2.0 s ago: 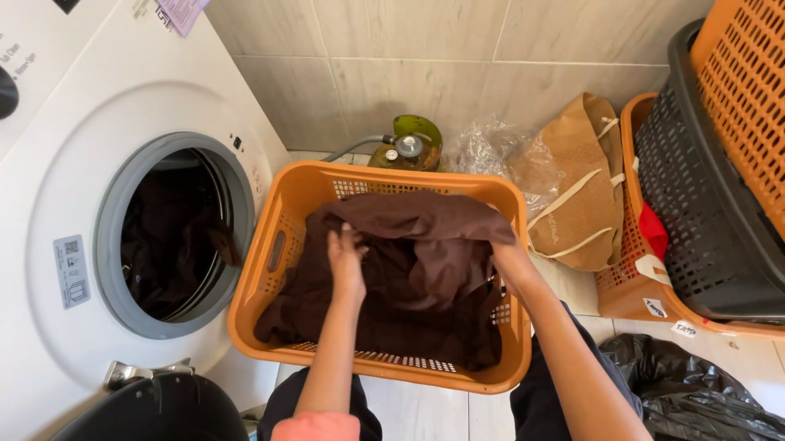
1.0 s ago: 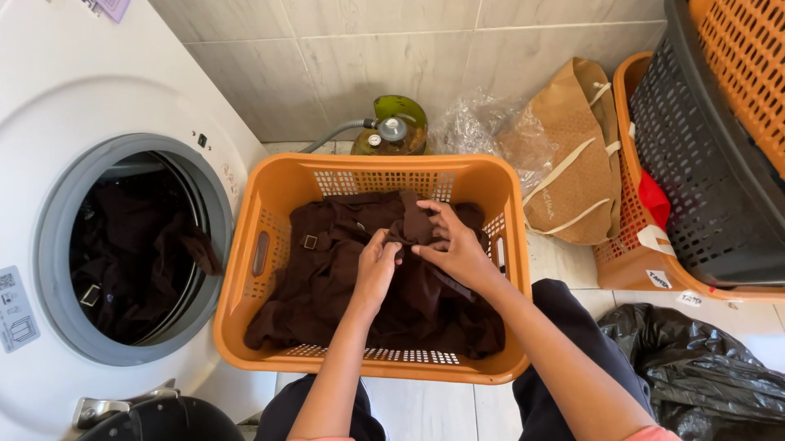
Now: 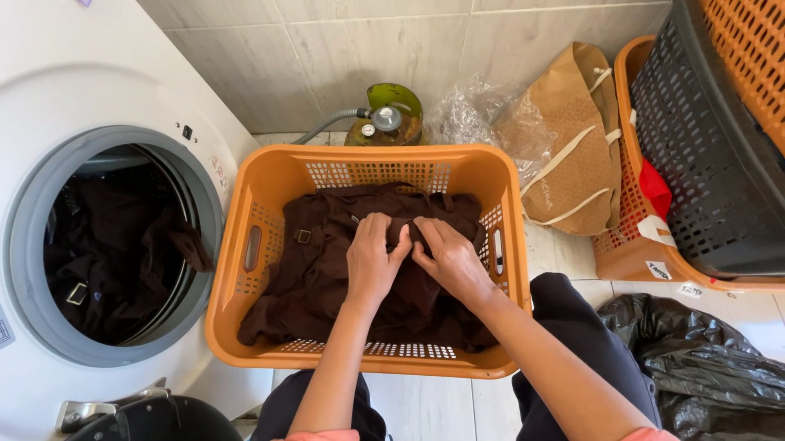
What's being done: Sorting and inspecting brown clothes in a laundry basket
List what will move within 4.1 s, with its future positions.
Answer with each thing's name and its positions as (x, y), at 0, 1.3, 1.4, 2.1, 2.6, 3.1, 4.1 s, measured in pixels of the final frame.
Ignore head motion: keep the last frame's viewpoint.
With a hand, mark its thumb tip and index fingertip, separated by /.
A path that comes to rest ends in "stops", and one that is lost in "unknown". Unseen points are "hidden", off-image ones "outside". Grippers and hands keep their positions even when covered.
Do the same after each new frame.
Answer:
left hand: (405, 226)/(392, 232) (391, 214)/(386, 226) (398, 217)/(385, 229) (402, 220)/(393, 232) (397, 221)/(398, 212) (394, 220)/(386, 227) (404, 235)/(392, 232)
right hand: (416, 238)/(413, 221) (402, 241)/(402, 219) (400, 239)/(405, 219) (408, 243)/(411, 231) (416, 241)/(422, 227) (410, 242)/(418, 220) (417, 235)/(418, 220)

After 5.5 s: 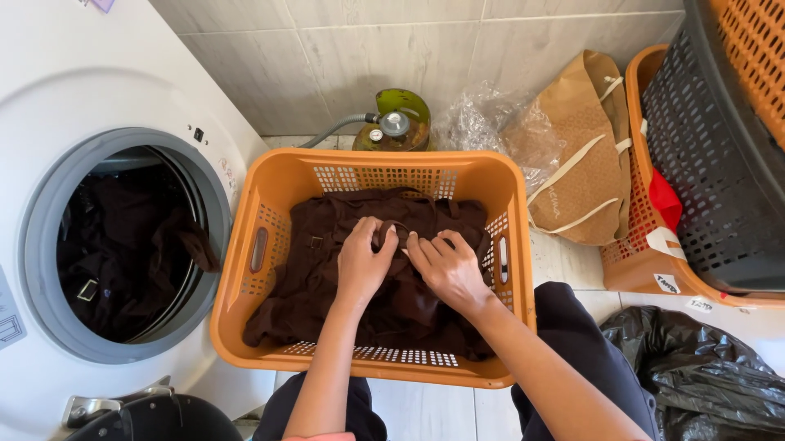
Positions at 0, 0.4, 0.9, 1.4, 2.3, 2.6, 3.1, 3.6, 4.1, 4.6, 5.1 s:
brown apron with straps and buckle: (397, 272) (394, 277) (392, 280) (392, 280) (395, 274) (397, 274) (415, 271) (413, 278) (379, 273) (396, 261) (417, 259)
left hand: (392, 230)/(388, 239) (398, 247)/(397, 229) (398, 243)/(399, 229) (394, 251)/(402, 240) (392, 226)/(388, 228) (386, 225)/(387, 226) (427, 250)/(405, 247) (393, 277)/(404, 276) (376, 245)/(363, 217) (276, 247)/(255, 232) (345, 253)/(333, 229)
right hand: (411, 243)/(411, 238) (407, 244)/(407, 244) (406, 258)/(405, 253) (404, 265)/(402, 256) (402, 242)/(408, 223) (407, 240)/(408, 238) (481, 191)/(486, 187) (566, 171)/(570, 173) (395, 292)/(391, 260) (524, 175)/(518, 173) (547, 165)/(538, 161)

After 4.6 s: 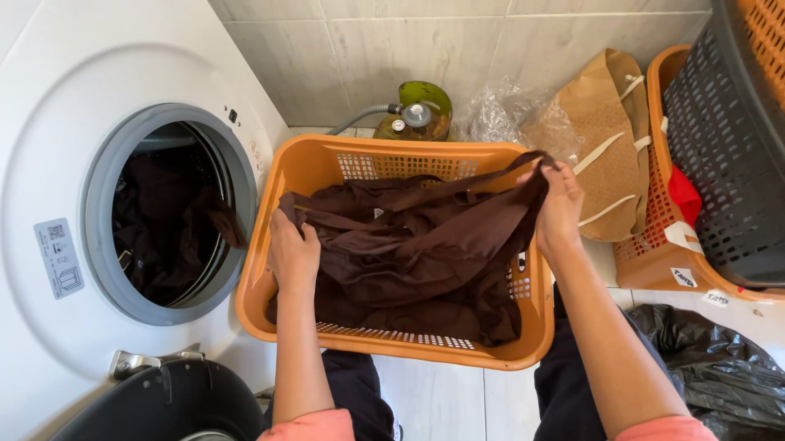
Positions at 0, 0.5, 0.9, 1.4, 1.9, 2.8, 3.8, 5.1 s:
brown apron with straps and buckle: (417, 245) (437, 245) (450, 247) (433, 226) (395, 234) (435, 261) (398, 210) (416, 221)
left hand: (301, 227)/(281, 212) (365, 237)/(354, 213) (388, 249)/(393, 243) (284, 197)/(289, 191) (211, 216)/(232, 200) (384, 224)/(348, 192) (311, 184)/(293, 150) (359, 203)/(340, 177)
right hand: (546, 166)/(540, 164) (570, 156)/(561, 152) (574, 151)/(560, 141) (599, 168)/(617, 168) (538, 200)/(519, 194) (473, 190)/(458, 200) (589, 142)/(549, 137) (471, 268)/(482, 238)

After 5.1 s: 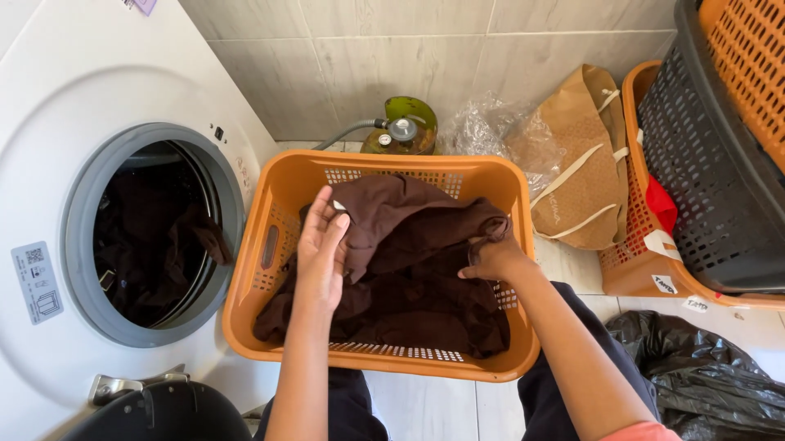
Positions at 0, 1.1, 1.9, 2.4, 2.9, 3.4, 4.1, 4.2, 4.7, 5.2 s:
brown apron with straps and buckle: (405, 233) (395, 264) (411, 266) stops
left hand: (346, 217)/(328, 191) (396, 231)/(392, 198) (424, 225)/(414, 212) (411, 219)/(419, 217) (423, 223)/(417, 222) (428, 223)/(424, 218) (418, 225)/(409, 227) (417, 220)/(410, 229) (429, 225)/(414, 222) (420, 225)/(420, 210)
right hand: (460, 278)/(471, 248) (411, 262)/(404, 237) (434, 226)/(440, 210) (431, 232)/(433, 216) (433, 230)/(435, 213) (444, 224)/(444, 228) (425, 228)/(423, 225) (425, 232)/(421, 231) (439, 218)/(439, 218) (439, 217)/(437, 213)

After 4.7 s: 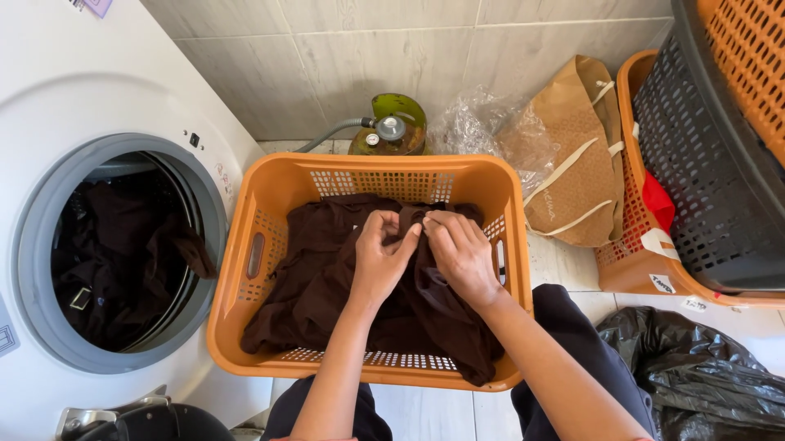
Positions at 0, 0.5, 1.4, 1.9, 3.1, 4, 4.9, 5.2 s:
left hand: (418, 230)/(403, 227) (410, 230)/(409, 214) (390, 219)/(403, 208) (411, 237)/(406, 216) (402, 232)/(396, 221) (386, 239)/(394, 245) (398, 241)/(387, 247) (397, 243)/(381, 246)
right hand: (427, 224)/(428, 224) (428, 222)/(425, 218) (431, 230)/(425, 217) (429, 235)/(422, 220) (422, 245)/(408, 236) (404, 265)/(399, 255) (405, 264)/(397, 258) (410, 259)/(394, 260)

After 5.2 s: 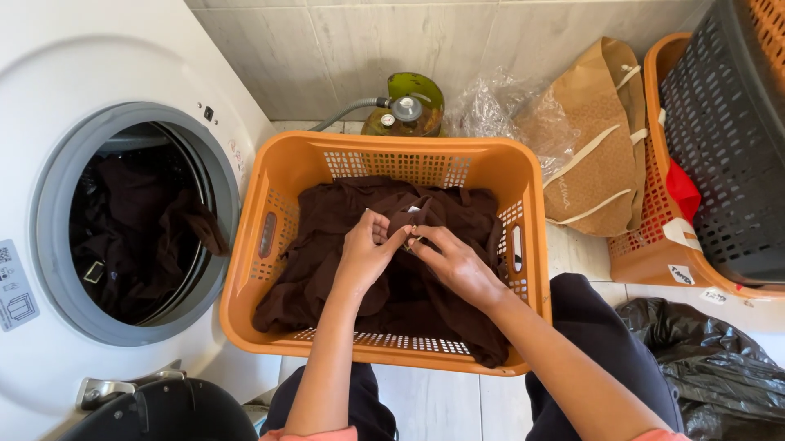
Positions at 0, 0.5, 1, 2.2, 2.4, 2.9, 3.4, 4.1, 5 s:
left hand: (409, 229)/(392, 231) (406, 218)/(402, 225) (424, 239)/(413, 226) (419, 224)/(417, 212) (416, 225)/(411, 213) (416, 229)/(414, 212) (420, 244)/(418, 221) (410, 238)/(407, 218) (411, 238)/(414, 226)
right hand: (424, 245)/(408, 245) (426, 242)/(420, 241) (425, 239)/(428, 227) (427, 234)/(422, 227) (422, 237)/(417, 229) (421, 233)/(428, 212) (433, 227)/(425, 213) (418, 248)/(424, 215) (425, 255)/(430, 225)

